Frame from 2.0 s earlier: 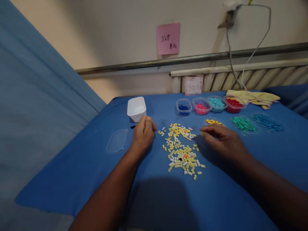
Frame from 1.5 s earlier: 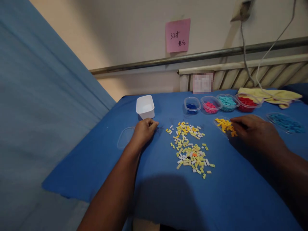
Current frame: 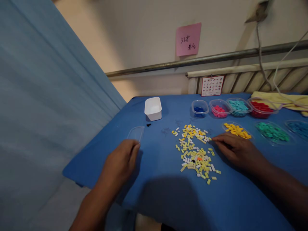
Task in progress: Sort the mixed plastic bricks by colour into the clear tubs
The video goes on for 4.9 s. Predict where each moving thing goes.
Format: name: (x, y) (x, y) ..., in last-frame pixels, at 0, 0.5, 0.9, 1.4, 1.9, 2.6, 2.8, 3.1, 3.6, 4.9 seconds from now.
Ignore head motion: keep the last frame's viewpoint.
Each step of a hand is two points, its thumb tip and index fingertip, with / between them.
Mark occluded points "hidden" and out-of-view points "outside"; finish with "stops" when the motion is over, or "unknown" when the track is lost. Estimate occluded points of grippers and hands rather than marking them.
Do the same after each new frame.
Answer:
left hand: (139, 147)/(139, 150) (112, 180)/(119, 170) (171, 129)/(176, 130) (172, 132)/(176, 133) (182, 135)/(183, 139) (208, 143)/(204, 136) (211, 143)/(213, 139) (183, 125)/(185, 123) (187, 133)/(186, 135) (200, 135)/(196, 137)
right hand: (217, 143)/(211, 143) (218, 143)/(211, 142) (217, 141)/(211, 141) (216, 140)/(211, 140) (215, 141)/(209, 141) (207, 145)/(202, 143) (211, 144)/(206, 144) (238, 134)/(236, 131) (239, 133)/(237, 130) (199, 138)/(198, 138)

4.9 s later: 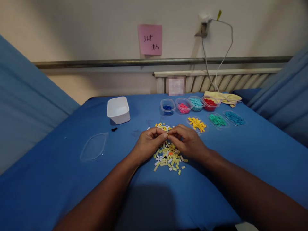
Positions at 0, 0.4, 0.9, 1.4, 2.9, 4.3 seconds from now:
left hand: (169, 135)/(166, 137) (161, 129)/(160, 131) (164, 133)/(164, 130) (155, 135)/(161, 133) (162, 136)/(162, 138) (165, 134)/(165, 133)
right hand: (168, 138)/(168, 138) (192, 127)/(191, 128) (198, 125)/(195, 125) (181, 135)/(179, 136) (177, 141)/(176, 143) (197, 122)/(195, 121)

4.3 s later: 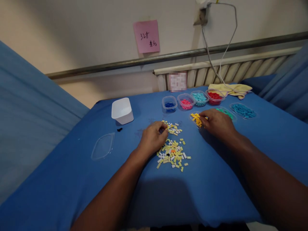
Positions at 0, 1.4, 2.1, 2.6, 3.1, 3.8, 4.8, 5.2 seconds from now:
left hand: (167, 131)/(167, 131) (169, 128)/(171, 129) (178, 130)/(176, 131) (158, 123)/(159, 120) (158, 124)/(164, 123) (177, 127)/(173, 123) (157, 125)/(159, 125) (158, 129)/(160, 128)
right hand: (200, 118)/(198, 117) (180, 128)/(178, 127) (177, 131)/(174, 130) (202, 117)/(199, 115) (188, 127)/(185, 127) (178, 132)/(175, 126) (203, 117)/(201, 116) (188, 125)/(187, 126)

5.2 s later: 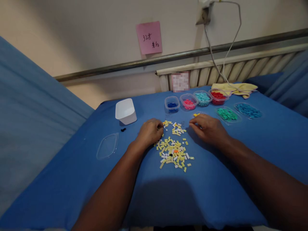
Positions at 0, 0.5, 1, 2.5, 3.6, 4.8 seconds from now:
left hand: (161, 129)/(163, 128) (162, 121)/(165, 120) (168, 124)/(169, 121) (164, 118)/(166, 117) (185, 124)/(184, 118) (174, 131)/(167, 121)
right hand: (191, 125)/(190, 125) (182, 131)/(182, 134) (182, 130)/(181, 131) (206, 116)/(204, 116) (185, 129)/(182, 126) (181, 139)/(174, 133)

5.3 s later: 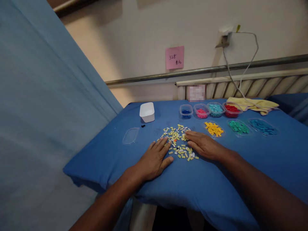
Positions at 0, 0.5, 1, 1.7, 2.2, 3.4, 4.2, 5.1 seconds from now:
left hand: (175, 159)/(172, 144) (181, 145)/(173, 132) (164, 129)/(165, 132) (167, 116)/(176, 117) (169, 119)/(175, 124) (170, 122)/(173, 124) stops
right hand: (188, 144)/(182, 137) (178, 159)/(175, 141) (190, 136)/(186, 129) (193, 120)/(186, 120) (179, 116)/(172, 122) (189, 139)/(187, 133) (233, 126)/(243, 121) (214, 128)/(225, 121)

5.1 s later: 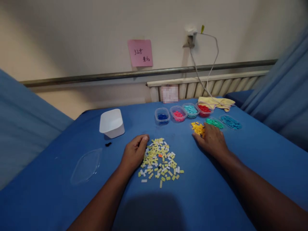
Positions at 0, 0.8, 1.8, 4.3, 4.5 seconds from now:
empty clear plastic lid: (87, 166) (86, 174) (166, 158) (185, 137) (185, 137)
left hand: (149, 137)/(151, 137) (104, 161)/(102, 154) (154, 139)/(154, 148) unknown
right hand: (196, 133)/(204, 124) (194, 141)/(194, 132) (180, 149)/(177, 151) (181, 167)/(177, 168) (184, 178)/(181, 177)

